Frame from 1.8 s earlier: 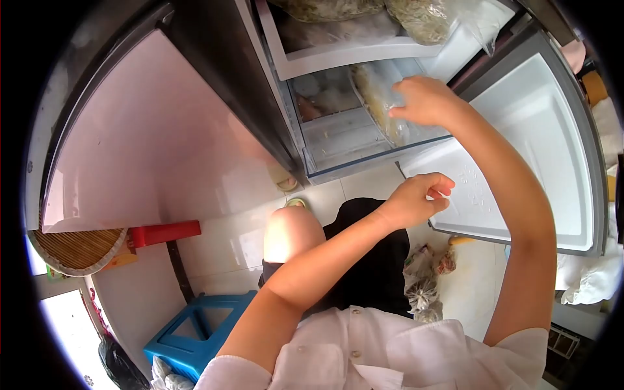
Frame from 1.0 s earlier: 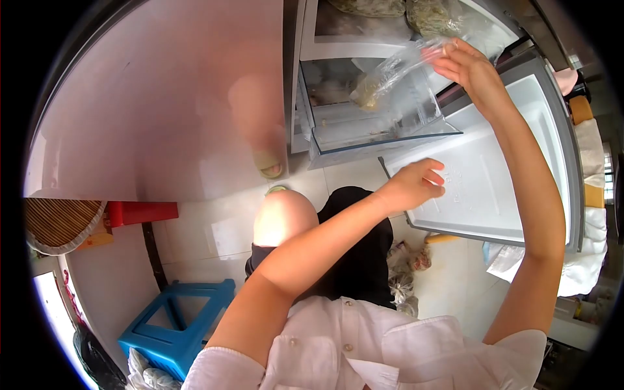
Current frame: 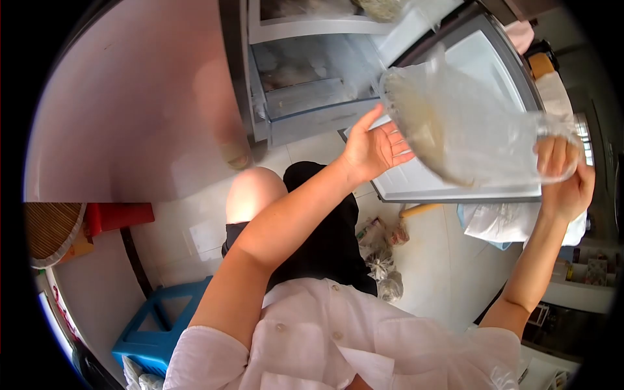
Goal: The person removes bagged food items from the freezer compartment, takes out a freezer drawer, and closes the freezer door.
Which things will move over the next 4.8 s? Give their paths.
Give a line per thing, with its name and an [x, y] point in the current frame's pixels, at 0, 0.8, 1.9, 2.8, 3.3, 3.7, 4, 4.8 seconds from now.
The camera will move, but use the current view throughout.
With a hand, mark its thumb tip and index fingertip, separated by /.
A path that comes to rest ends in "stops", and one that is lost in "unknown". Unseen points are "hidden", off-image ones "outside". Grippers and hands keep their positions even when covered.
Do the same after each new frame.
frozen fish in clear plastic bag: [434, 127] [439, 245] [429, 255] [429, 243] [433, 249] [472, 317] [478, 317] [451, 248]
left hand: [381, 101]/[409, 116] [439, 243]/[430, 231] [414, 237]/[416, 236] [430, 243]/[430, 233] [432, 254]/[433, 243] [478, 298]/[484, 302] [481, 302]/[487, 309] [449, 254]/[447, 239]
right hand: [582, 162]/[570, 169] [451, 277]/[466, 264] [423, 287]/[428, 280] [443, 293]/[431, 275] [439, 283]/[430, 267] [483, 322]/[475, 319] [486, 328]/[479, 326] [457, 283]/[452, 273]

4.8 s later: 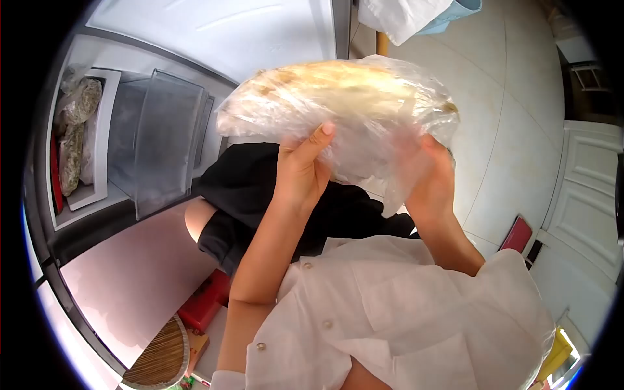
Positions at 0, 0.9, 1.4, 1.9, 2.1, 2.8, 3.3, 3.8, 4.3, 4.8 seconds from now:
frozen fish in clear plastic bag: [341, 105] [351, 165] [315, 135] [300, 137] [299, 134] [323, 141] [337, 143] [335, 153] [349, 144] [378, 139]
left hand: [329, 125]/[325, 100] [317, 122]/[331, 118] [312, 109]/[316, 101] [321, 114]/[323, 105] [340, 130]/[342, 113] [340, 117]/[355, 113] [297, 130]/[347, 104] [333, 149]/[354, 129] [351, 122]/[349, 117] [363, 122]/[372, 120]
right hand: [423, 136]/[403, 126] [413, 138]/[403, 129] [382, 144]/[371, 110] [369, 134]/[369, 116] [376, 138]/[365, 130] [364, 185]/[360, 141] [362, 180]/[378, 127] [389, 174]/[353, 172] [372, 153]/[366, 145] [380, 157]/[373, 127]

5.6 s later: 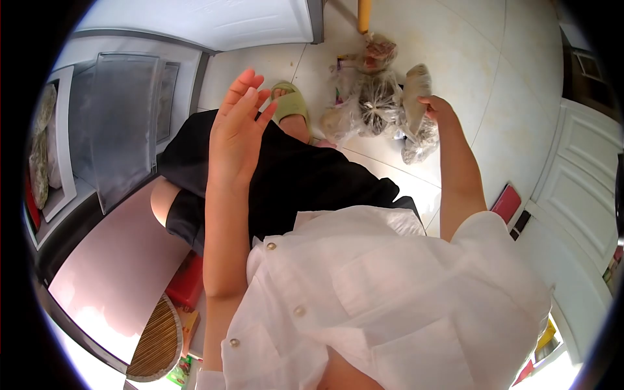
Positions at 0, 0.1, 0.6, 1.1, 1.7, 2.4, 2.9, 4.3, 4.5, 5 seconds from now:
frozen fish in clear plastic bag: [416, 96] [410, 95] [404, 84] stops
clear plastic freezer drawer: [119, 127] [119, 127] [119, 127] [119, 127] [119, 127] [119, 127] [119, 127] [115, 114] [113, 118] [112, 142]
left hand: [249, 89]/[254, 72] [246, 95]/[250, 76] [253, 99]/[255, 80] [241, 102]/[244, 85] [158, 147]/[157, 129] [115, 241]/[107, 239] [88, 199]/[71, 193] [110, 151]/[113, 149] [103, 158]/[107, 152] [95, 219]/[101, 198]
right hand: [417, 95]/[418, 96] [411, 94]/[413, 93] [407, 90]/[411, 92] [409, 94]/[411, 90] [377, 81]/[379, 62] [136, 155]/[121, 155] [162, 137]/[158, 130] [157, 103]/[162, 117] [159, 107]/[167, 122] [187, 138]/[203, 155]

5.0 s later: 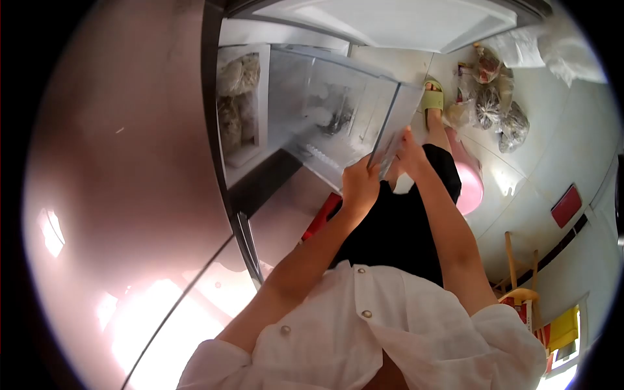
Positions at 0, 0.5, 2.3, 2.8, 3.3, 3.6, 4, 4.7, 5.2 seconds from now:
clear plastic freezer drawer: [343, 117] [447, 175] hidden [488, 293] [499, 285] [503, 276] [503, 274] [503, 283] [505, 290]
pink right-hinged freezer door with white lining: [390, 19] [390, 19] hidden [360, 54] [358, 84] [394, 103] [409, 60] [418, 97] [402, 84]
left hand: [375, 166]/[377, 155] [454, 239]/[463, 231] unknown
right hand: [406, 127]/[399, 134] [496, 218]/[495, 208] unknown

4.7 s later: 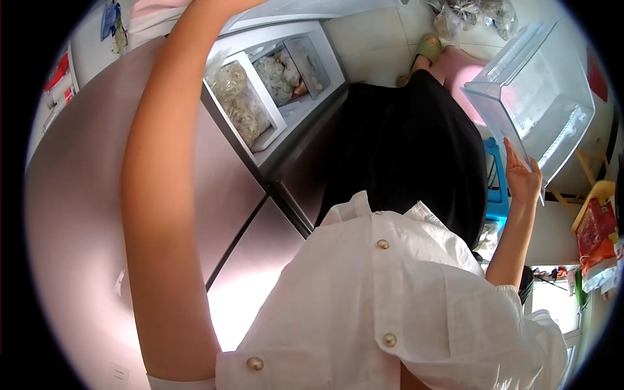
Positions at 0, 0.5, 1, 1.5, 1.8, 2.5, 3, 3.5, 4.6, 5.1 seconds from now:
clear plastic freezer drawer: [531, 102] [535, 101] [534, 102] [532, 103] [528, 105] [530, 108] [528, 111] [530, 96] [539, 9] outside
pink right-hinged freezer door with white lining: [293, 8] [282, 12] [270, 55] [277, 63] [278, 61] [311, 67] stops
pink left-hinged freezer door: [307, 161] [307, 161] [307, 161] [307, 161] [307, 161] [307, 161] [307, 161] [307, 161] [307, 161] [314, 131]
left hand: outside [316, 31]/outside [314, 72]/[275, 53] [315, 110]/[302, 104] [299, 120]/[289, 116] [298, 111]/[290, 92] [304, 116]/[299, 105] [290, 89]/[291, 87] [349, 113]/[341, 116] [304, 119]/[287, 126]
right hand: [529, 154]/[516, 144] [532, 158]/[515, 148] [530, 155]/[513, 148] [529, 153]/[513, 149] [524, 155]/[507, 151] [521, 154]/[505, 146] [527, 153]/[512, 154] [526, 159]/[507, 152] [570, 45]/[559, 53] [554, 28]/[547, 37]

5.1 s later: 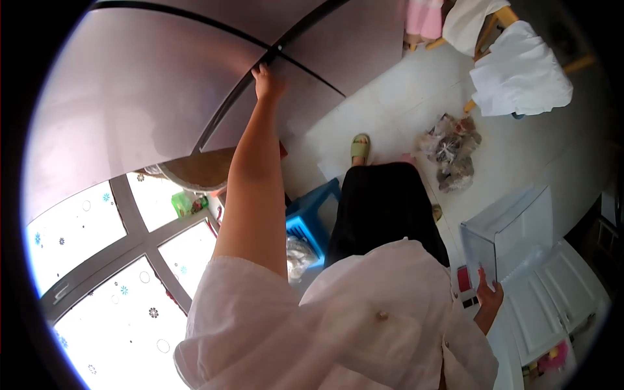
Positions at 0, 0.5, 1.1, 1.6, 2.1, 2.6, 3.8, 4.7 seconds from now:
clear plastic freezer drawer: [509, 234] [501, 238] [490, 243] [468, 243] [466, 238] [466, 232] [488, 221] [498, 225]
pink left-hinged freezer door: [273, 102] [292, 147] [333, 149] [350, 149] [350, 145] [350, 143] [319, 163] [279, 203]
left hand: [280, 81]/[262, 66] [310, 144]/[281, 135] [306, 167]/[282, 148] [301, 168]/[281, 147] [299, 167]/[278, 145] [299, 169]/[280, 147] [290, 186]/[276, 171] [271, 237]/[246, 221]
right hand: [494, 280]/[483, 273] [489, 277]/[479, 270] [479, 276]/[472, 269] [453, 273]/[446, 264] [449, 269]/[444, 262] [450, 263]/[446, 258] [477, 252]/[471, 251] [482, 256]/[488, 254]

